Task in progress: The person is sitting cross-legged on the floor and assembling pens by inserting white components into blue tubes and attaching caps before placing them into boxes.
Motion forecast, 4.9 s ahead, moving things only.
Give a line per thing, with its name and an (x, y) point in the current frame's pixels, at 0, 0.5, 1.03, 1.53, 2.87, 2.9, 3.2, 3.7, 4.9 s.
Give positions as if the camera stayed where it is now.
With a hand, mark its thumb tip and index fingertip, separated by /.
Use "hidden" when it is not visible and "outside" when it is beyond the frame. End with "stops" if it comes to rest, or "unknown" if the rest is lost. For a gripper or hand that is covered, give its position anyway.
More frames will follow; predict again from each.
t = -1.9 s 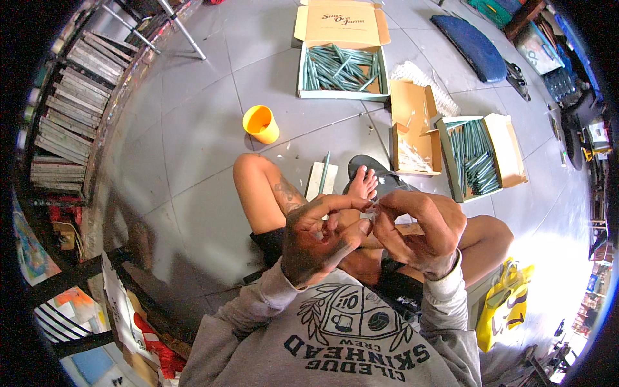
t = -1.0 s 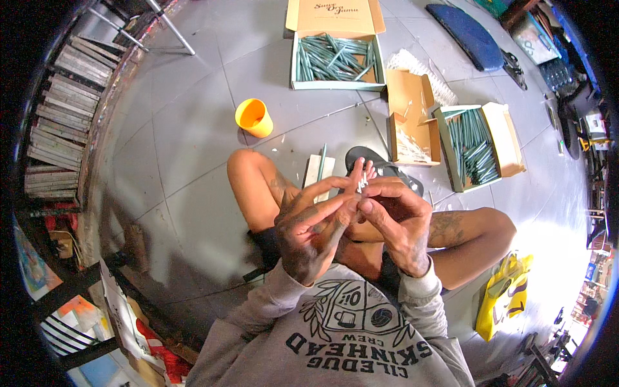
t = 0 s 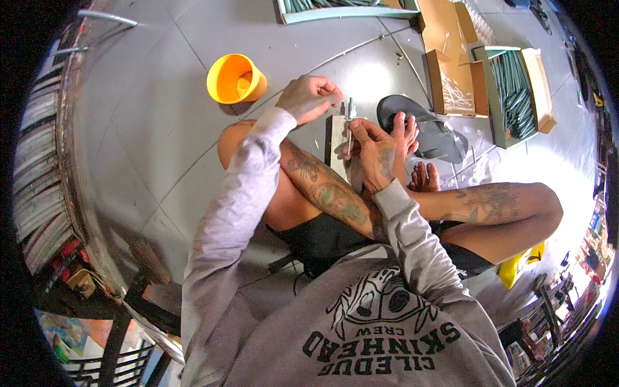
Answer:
left hand: (342, 98)/(336, 99) (345, 114)/(338, 111) (352, 112)/(340, 109) (348, 112)/(340, 110) stops
right hand: (355, 121)/(352, 123) (357, 126)/(370, 123) (356, 129)/(389, 120) (353, 127)/(398, 118) (357, 127)/(386, 120) (357, 127)/(388, 119) (356, 129)/(390, 119) (354, 130)/(385, 120) (354, 130)/(371, 126)

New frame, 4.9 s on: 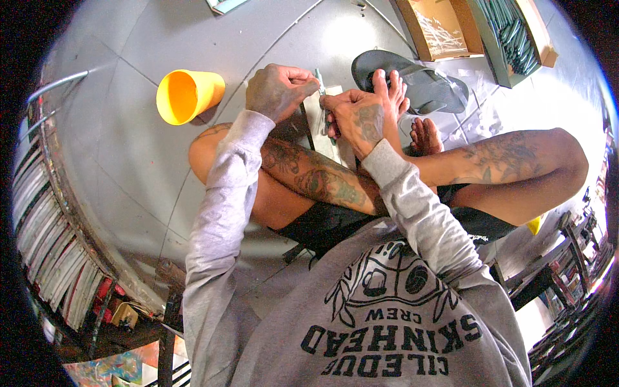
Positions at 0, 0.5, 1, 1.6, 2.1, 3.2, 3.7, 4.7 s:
teal pen: (325, 104) (325, 104) (325, 104) (325, 104) (327, 104) (353, 116) (453, 254) hidden
clear transfer sticker with white print: (322, 91) (322, 93) (325, 95) (325, 98) (325, 91) (343, 89) (433, 175) (574, 313)
left hand: (317, 85)/(311, 83) (322, 91)/(310, 86) (323, 90)/(310, 86) (326, 90)/(310, 84) (324, 77)/(315, 80) (322, 53)/(335, 45) (600, 232)/(447, 17) unknown
right hand: (335, 100)/(354, 91) (331, 95)/(351, 88) (334, 97)/(349, 92) (326, 105)/(339, 101) (322, 102)/(330, 103) (374, 134)/(377, 133) (449, 235)/(413, 217) (465, 285)/(428, 268)

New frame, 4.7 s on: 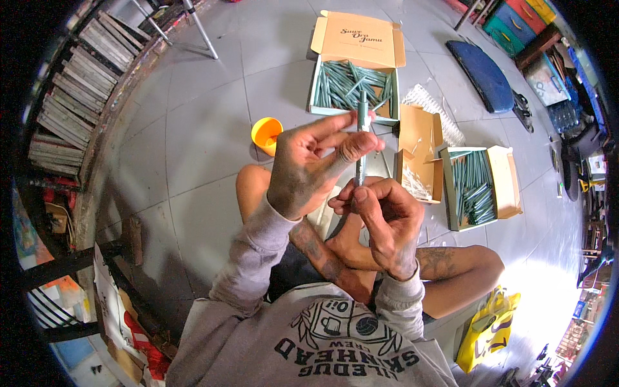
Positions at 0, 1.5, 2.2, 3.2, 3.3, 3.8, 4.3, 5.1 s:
teal pen: (362, 141) (352, 147) (354, 153) (361, 181) (362, 181) (346, 133) (338, 131) (347, 127)
clear transfer sticker with white print: (363, 138) (353, 147) (356, 157) (366, 178) (366, 179) (352, 159) (346, 159) (347, 134)
left hand: (367, 128)/(374, 124) (356, 152)/(358, 152) (361, 155)/(364, 155) (363, 164)/(372, 181) (365, 165)/(374, 182) (355, 145)/(359, 138) (339, 137)/(351, 132) (351, 134)/(355, 130)
right hand: (363, 193)/(352, 195) (359, 221)/(358, 227) (375, 212)/(375, 203) (374, 198)/(380, 182) (373, 196)/(379, 184) (392, 201)/(397, 182) (365, 223)/(382, 211) (375, 231)/(385, 220)

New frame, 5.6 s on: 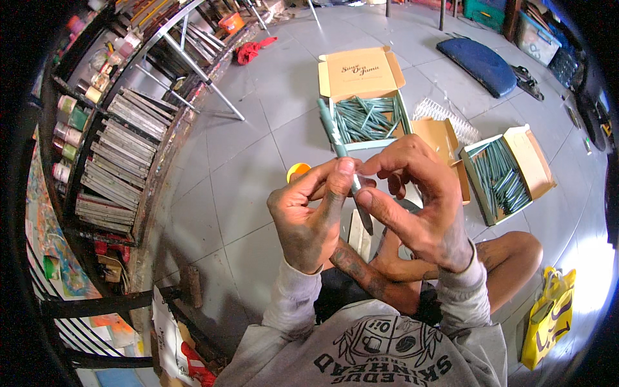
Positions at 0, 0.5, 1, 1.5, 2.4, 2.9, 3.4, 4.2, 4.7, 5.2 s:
teal pen: (346, 166) (356, 186) (357, 178) (366, 173) (360, 173) (359, 171) (354, 168) (358, 165) (364, 182) (376, 185)
clear transfer sticker with white print: (355, 181) (356, 176) (357, 178) (367, 177) (369, 194) (368, 198) (367, 197) (368, 193) (372, 192) (377, 194)
left hand: (347, 165)/(354, 163) (346, 172)/(366, 182) (362, 205)/(366, 185) (373, 198)/(376, 178) (353, 181)/(368, 175) (352, 178)/(368, 174) (347, 176)/(366, 171) (348, 172)/(368, 171) (355, 168)/(374, 172) (372, 178)/(380, 179)
right hand: (367, 197)/(375, 179) (364, 180)/(367, 176) (371, 190)/(374, 185) (377, 206)/(391, 186) (388, 225)/(388, 225) (388, 224)/(388, 224) (389, 230)/(389, 230) (386, 230)/(392, 224) (390, 217)/(395, 186) (382, 202)/(388, 196)

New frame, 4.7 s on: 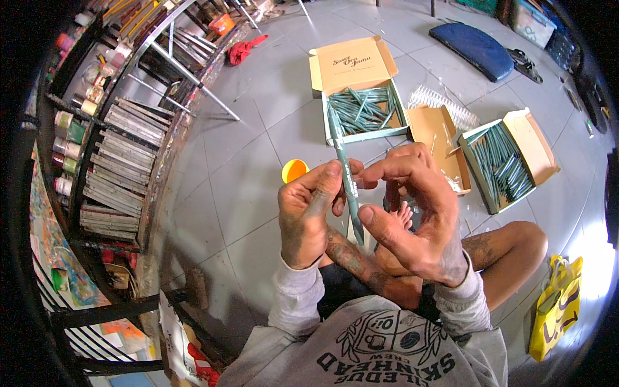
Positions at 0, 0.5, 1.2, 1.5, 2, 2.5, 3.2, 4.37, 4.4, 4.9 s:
teal pen: (346, 177) (359, 179) (346, 172) (341, 168) (337, 167) (335, 166) (333, 167) (349, 158) (352, 160) (380, 165)
clear transfer sticker with white print: (353, 187) (360, 189) (349, 183) (351, 201) (352, 211) (354, 215) (354, 220) hidden hidden hidden
left hand: (334, 164)/(357, 166) (354, 173)/(365, 172) (336, 162)/(356, 163) (327, 157)/(350, 159) (321, 157)/(345, 157) (319, 155)/(346, 155) (315, 153)/(343, 151) (347, 168)/(363, 158) (354, 172)/(365, 160) (374, 189)/(392, 199)
right hand: (373, 213)/(376, 180) (366, 197)/(371, 191) (369, 223)/(386, 208) (368, 235)/(379, 234) (368, 241)/(377, 243) (370, 244)/(377, 244) (369, 245)/(376, 247) (412, 226)/(412, 197) (412, 220)/(410, 189) (381, 230)/(367, 233)

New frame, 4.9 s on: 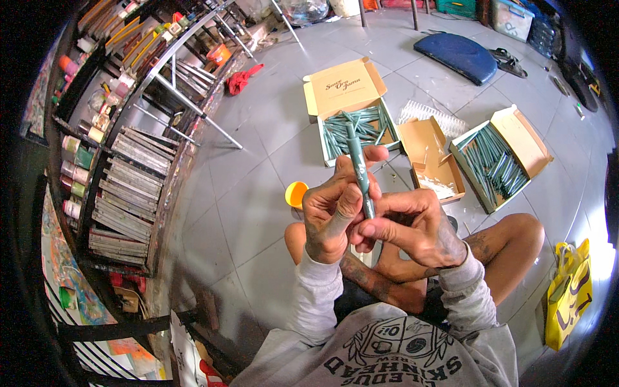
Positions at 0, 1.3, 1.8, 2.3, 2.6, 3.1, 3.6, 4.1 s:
teal pen: (361, 172) (396, 165) (394, 187) (395, 209) (385, 204) (378, 208) (377, 196) (376, 197)
left hand: (355, 190)/(375, 200) (411, 169)/(406, 175) (418, 204)/(399, 151) (368, 203)/(364, 180) (371, 207)/(372, 187) (379, 211)/(371, 188) (371, 198)/(365, 177) (372, 204)/(364, 181)
right hand: (368, 228)/(358, 233) (401, 220)/(398, 227) (410, 230)/(407, 231) (412, 228)/(426, 185) (398, 214)/(411, 198) (390, 223)/(400, 201) (394, 214)/(402, 189) (391, 213)/(397, 198)

